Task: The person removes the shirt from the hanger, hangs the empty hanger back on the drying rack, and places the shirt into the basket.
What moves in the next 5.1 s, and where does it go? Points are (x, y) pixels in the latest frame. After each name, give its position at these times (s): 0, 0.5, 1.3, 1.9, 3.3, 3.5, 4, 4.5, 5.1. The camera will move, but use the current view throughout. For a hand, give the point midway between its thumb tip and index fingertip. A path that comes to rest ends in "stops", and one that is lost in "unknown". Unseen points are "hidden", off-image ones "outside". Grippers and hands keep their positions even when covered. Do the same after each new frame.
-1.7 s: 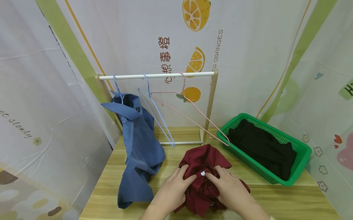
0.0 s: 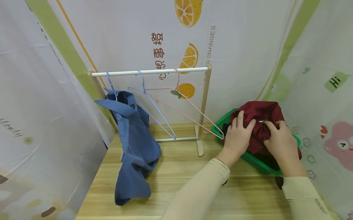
dark red shirt: (260, 130) (253, 132) (250, 130) (250, 133) (255, 139) stops
left hand: (249, 126) (236, 124) (234, 140) (232, 139) (188, 161) (179, 159) (158, 154) (125, 129) (100, 83)
right hand: (263, 130) (254, 129) (249, 139) (245, 142) (212, 157) (206, 153) (181, 153) (143, 150) (112, 152)

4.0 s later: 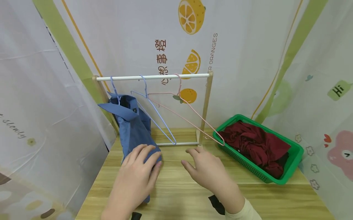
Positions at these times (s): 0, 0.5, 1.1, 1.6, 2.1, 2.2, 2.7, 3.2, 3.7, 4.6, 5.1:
blue collared shirt: (135, 134) (135, 134) (135, 134) (134, 146) (136, 148) (137, 148) (141, 145) (141, 143) (148, 137) (163, 138) (170, 143)
blue plastic hanger: (119, 104) (119, 104) (119, 104) (124, 103) (127, 102) (127, 102) (130, 100) (130, 98) (131, 94) (138, 89) (159, 90)
left hand: (158, 159) (126, 133) (104, 87) (103, 80) (102, 80) (102, 80) (102, 79) (102, 80) (107, 85) (108, 85) (112, 94)
right hand: (181, 158) (143, 154) (113, 155) (128, 147) (138, 135) (140, 133) (145, 129) (148, 126) (157, 128) (197, 127) (229, 125)

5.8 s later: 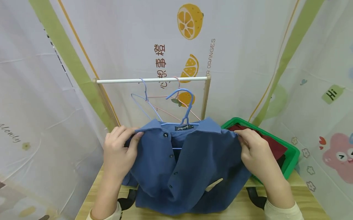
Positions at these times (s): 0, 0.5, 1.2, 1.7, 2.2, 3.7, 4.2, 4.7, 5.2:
blue collared shirt: (185, 167) (187, 176) (188, 182) (186, 183) (185, 184) (184, 184) (184, 183) (182, 183) (181, 181)
blue plastic hanger: (184, 126) (181, 141) (185, 148) (184, 152) (186, 153) (191, 155) (192, 155) (190, 155) (188, 154)
left hand: (138, 133) (140, 151) (143, 156) (142, 159) (146, 161) (147, 164) (149, 164) (147, 165) (144, 165)
right hand: (233, 136) (232, 145) (230, 156) (227, 160) (217, 162) (221, 163) (213, 160) (224, 153) (224, 161)

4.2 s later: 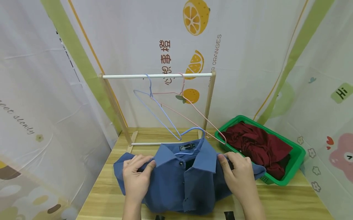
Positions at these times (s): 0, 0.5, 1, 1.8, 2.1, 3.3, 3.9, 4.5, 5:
blue plastic hanger: (195, 151) (193, 151) (191, 150) (195, 157) (201, 155) (210, 153) (209, 152) (209, 153) (206, 151)
left hand: (153, 159) (151, 160) (147, 160) (152, 161) (146, 160) unknown
right hand: (216, 157) (227, 151) (227, 158) (221, 160) (230, 157) (241, 154) stops

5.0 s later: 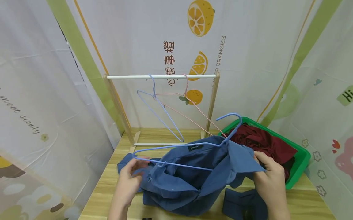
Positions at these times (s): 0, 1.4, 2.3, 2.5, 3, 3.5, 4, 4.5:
blue collared shirt: (196, 181) (201, 184) (201, 186) stops
blue plastic hanger: (210, 153) (196, 164) (193, 164) (192, 164) (190, 165) (184, 165) (171, 166) (164, 165)
left hand: (141, 167) (175, 163) (172, 163) (172, 163) (169, 165) (161, 167) (147, 167) (139, 167)
right hand: (247, 155) (226, 157) (206, 152) (200, 155) (199, 158) (207, 158) (222, 159) (238, 159)

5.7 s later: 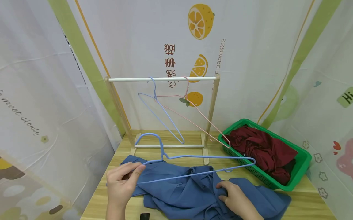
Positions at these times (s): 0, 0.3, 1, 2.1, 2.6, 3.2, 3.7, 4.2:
blue plastic hanger: (168, 165) (170, 165) (171, 165) (171, 162) (165, 135) (157, 114) (148, 108) (142, 113)
left hand: (142, 168) (144, 168) (147, 169) (147, 154) (134, 123) (109, 98) (115, 103) (115, 104)
right hand: (215, 194) (214, 193) (246, 162) (230, 179) (216, 158) (185, 128) (167, 120) (152, 126)

